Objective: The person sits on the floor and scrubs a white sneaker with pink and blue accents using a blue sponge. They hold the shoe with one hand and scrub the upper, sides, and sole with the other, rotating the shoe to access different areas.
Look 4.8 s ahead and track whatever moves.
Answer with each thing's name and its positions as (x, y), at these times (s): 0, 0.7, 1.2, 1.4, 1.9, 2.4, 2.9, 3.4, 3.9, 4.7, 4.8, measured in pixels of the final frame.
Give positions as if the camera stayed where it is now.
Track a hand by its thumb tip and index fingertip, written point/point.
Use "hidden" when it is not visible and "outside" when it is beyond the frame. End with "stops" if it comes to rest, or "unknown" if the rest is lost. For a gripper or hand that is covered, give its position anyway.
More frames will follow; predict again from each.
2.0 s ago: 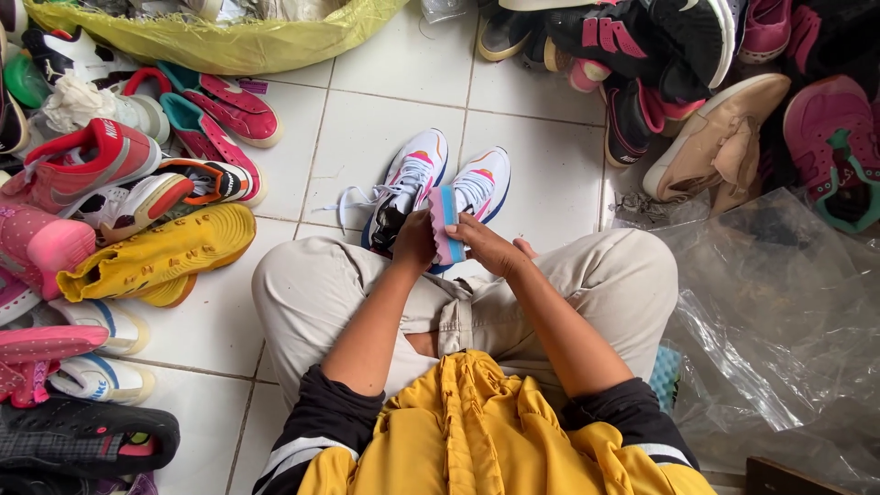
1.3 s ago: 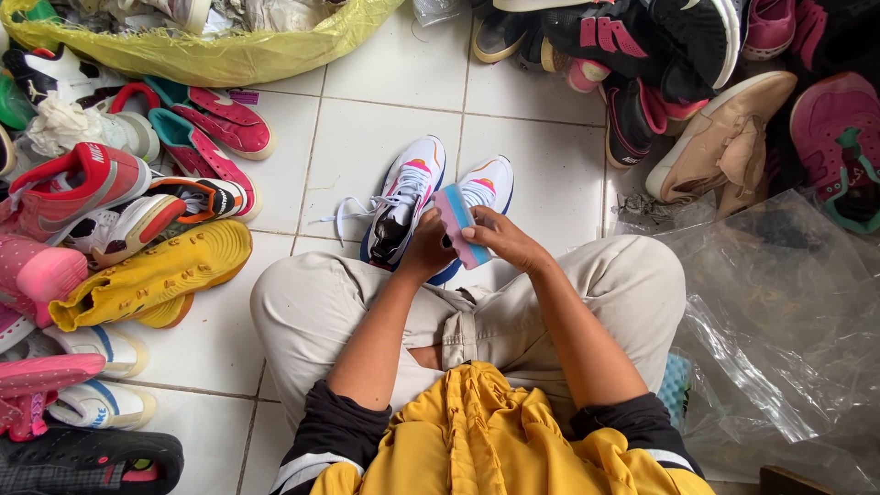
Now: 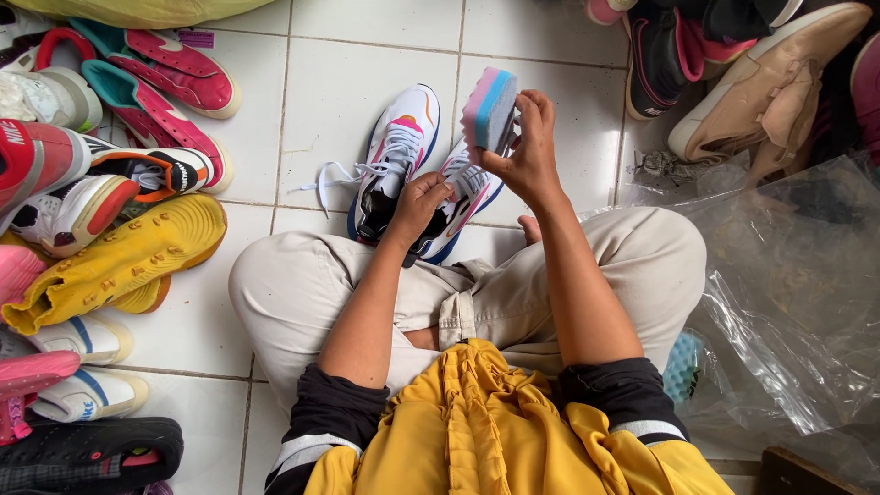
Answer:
blue and pink sponge: (490, 110) (444, 176) (481, 145) (496, 143) (451, 164) (486, 143) (438, 172) (480, 142) (490, 138) (448, 157) (453, 152)
white sneaker with pink and blue accents: (463, 193) (467, 185) (453, 201) (454, 192) (452, 199) (456, 195) (456, 193) (446, 202) (444, 193) stops
left hand: (454, 183)/(454, 195) (452, 185)/(454, 189) (436, 183)/(446, 196) (431, 175)/(439, 196) (438, 189)/(445, 200) (445, 197)/(447, 217) (445, 208)/(438, 216) (437, 219)/(440, 216) (282, 160)/(274, 154) (430, 252)/(416, 234) (431, 250)/(419, 237)
right hand: (466, 147)/(508, 98) (436, 209)/(455, 139) (475, 174)/(497, 128) (493, 170)/(517, 125) (458, 191)/(460, 143) (486, 167)/(505, 130) (450, 197)/(448, 150) (480, 167)/(494, 129) (487, 159)/(511, 128) (456, 186)/(460, 139) (460, 178)/(468, 134)

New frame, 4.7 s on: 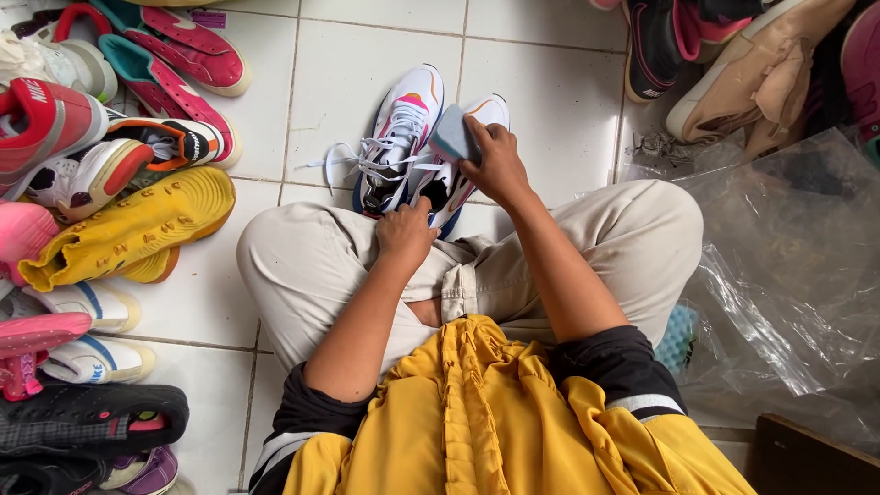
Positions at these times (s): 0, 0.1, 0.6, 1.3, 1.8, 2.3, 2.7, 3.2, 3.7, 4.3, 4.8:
blue and pink sponge: (455, 135) (460, 130) (509, 121) (464, 139) (495, 117) (420, 202) (468, 144) (509, 128) (434, 149) (498, 120) (503, 126)
white sneaker with pink and blue accents: (452, 172) (453, 172) (456, 157) (431, 159) (435, 159) (440, 152) (431, 162) (434, 160) (434, 163) (436, 165) (449, 186)
left hand: (435, 231)/(422, 213) (436, 230)/(425, 217) (428, 182)/(417, 165) (390, 156)/(381, 172) (387, 159)/(382, 173) (385, 157)/(385, 173) (385, 157)/(386, 172) (385, 159)/(385, 172) (386, 161)/(385, 172) (394, 165)/(389, 176) (417, 173)/(403, 170)
right hand: (463, 163)/(467, 117) (466, 156)/(475, 113) (501, 129)/(534, 100) (467, 168)/(480, 120) (492, 138)/(515, 105) (443, 232)/(416, 166) (477, 170)/(483, 119) (499, 155)/(538, 116) (441, 174)/(438, 136) (491, 134)/(512, 112) (495, 124)/(523, 102)

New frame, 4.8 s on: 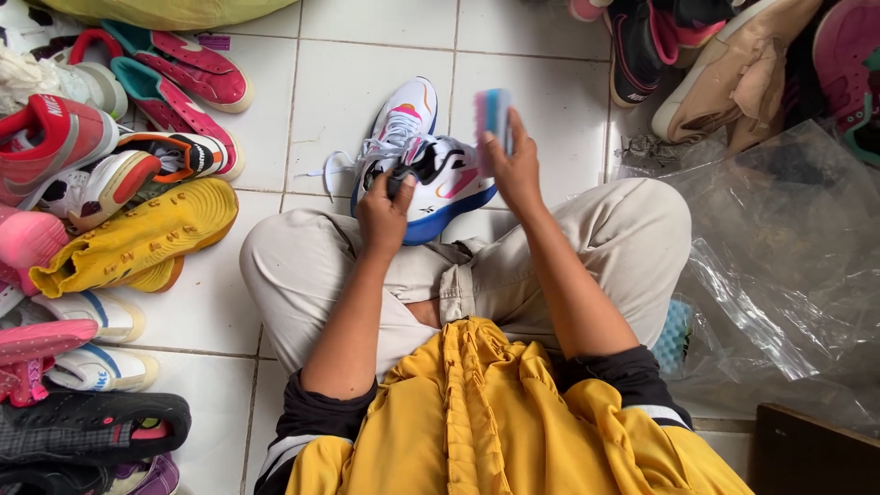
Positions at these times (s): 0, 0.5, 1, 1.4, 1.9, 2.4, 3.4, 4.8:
blue and pink sponge: (492, 129) (450, 153) (491, 147) (424, 184) (451, 176) (500, 147) (489, 141) (489, 151)
white sneaker with pink and blue accents: (443, 187) (411, 183) (415, 184) (408, 187) (408, 181) (415, 181) (418, 184) (429, 197)
left hand: (412, 175)/(398, 174) (356, 160)/(358, 170) (360, 165)/(361, 172) (358, 161)/(362, 169) (354, 158)/(357, 165) (357, 160)/(360, 167) (360, 165)/(362, 174) (421, 187)/(407, 174)
right hand: (485, 127)/(510, 106) (450, 181)/(451, 141) (488, 161)/(504, 144) (438, 215)/(440, 152) (479, 197)/(458, 151) (517, 180)/(522, 132) (478, 161)/(500, 135) (487, 159)/(506, 154)

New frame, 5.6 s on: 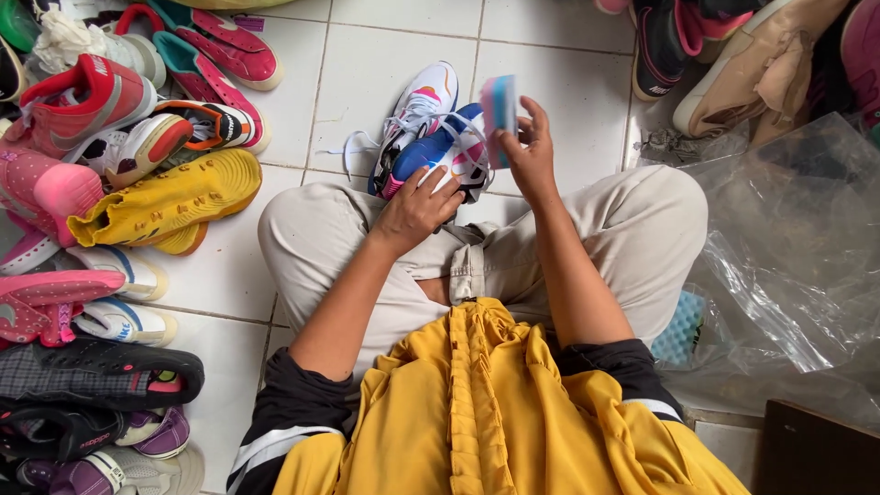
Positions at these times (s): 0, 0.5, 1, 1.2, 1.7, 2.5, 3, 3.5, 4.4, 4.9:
blue and pink sponge: (499, 120) (433, 177) (483, 128) (504, 130) (437, 159) (502, 110) (498, 110) (483, 118) (490, 98) (508, 110)
left hand: (456, 202)/(463, 192) (424, 183)/(391, 145) (416, 197)/(414, 151) (415, 201)/(421, 153) (416, 188)/(405, 148) (415, 199)/(417, 151) (415, 196)/(429, 156) stops
right hand: (499, 129)/(524, 98) (459, 195)/(420, 150) (497, 153)/(491, 112) (508, 154)/(517, 118) (443, 192)/(439, 138) (504, 132)/(516, 101) (499, 141)/(519, 90) (486, 147)/(500, 98) (496, 129)/(508, 70) (513, 139)/(527, 85)

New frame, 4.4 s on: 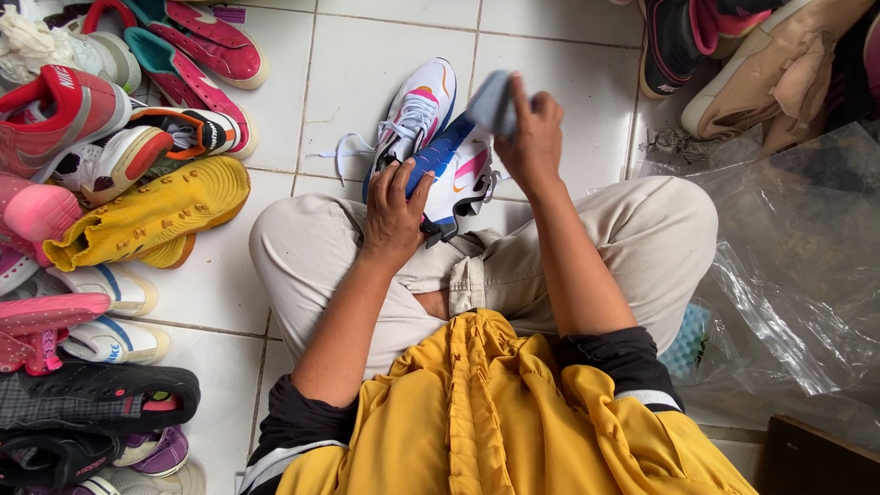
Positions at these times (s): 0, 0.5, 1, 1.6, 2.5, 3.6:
blue and pink sponge: (494, 104) (512, 113) (496, 123) (445, 210) (457, 172) (472, 171)
left hand: (419, 208)/(429, 173) (416, 204)/(429, 174) (416, 210)/(423, 167) (422, 209)/(407, 178) (413, 209)/(413, 170) (407, 196)/(409, 165)
right hand: (500, 136)/(514, 76) (517, 142)/(532, 86) (493, 159)/(520, 99) (450, 231)/(451, 181) (459, 190)/(469, 162) (470, 192)/(481, 161)

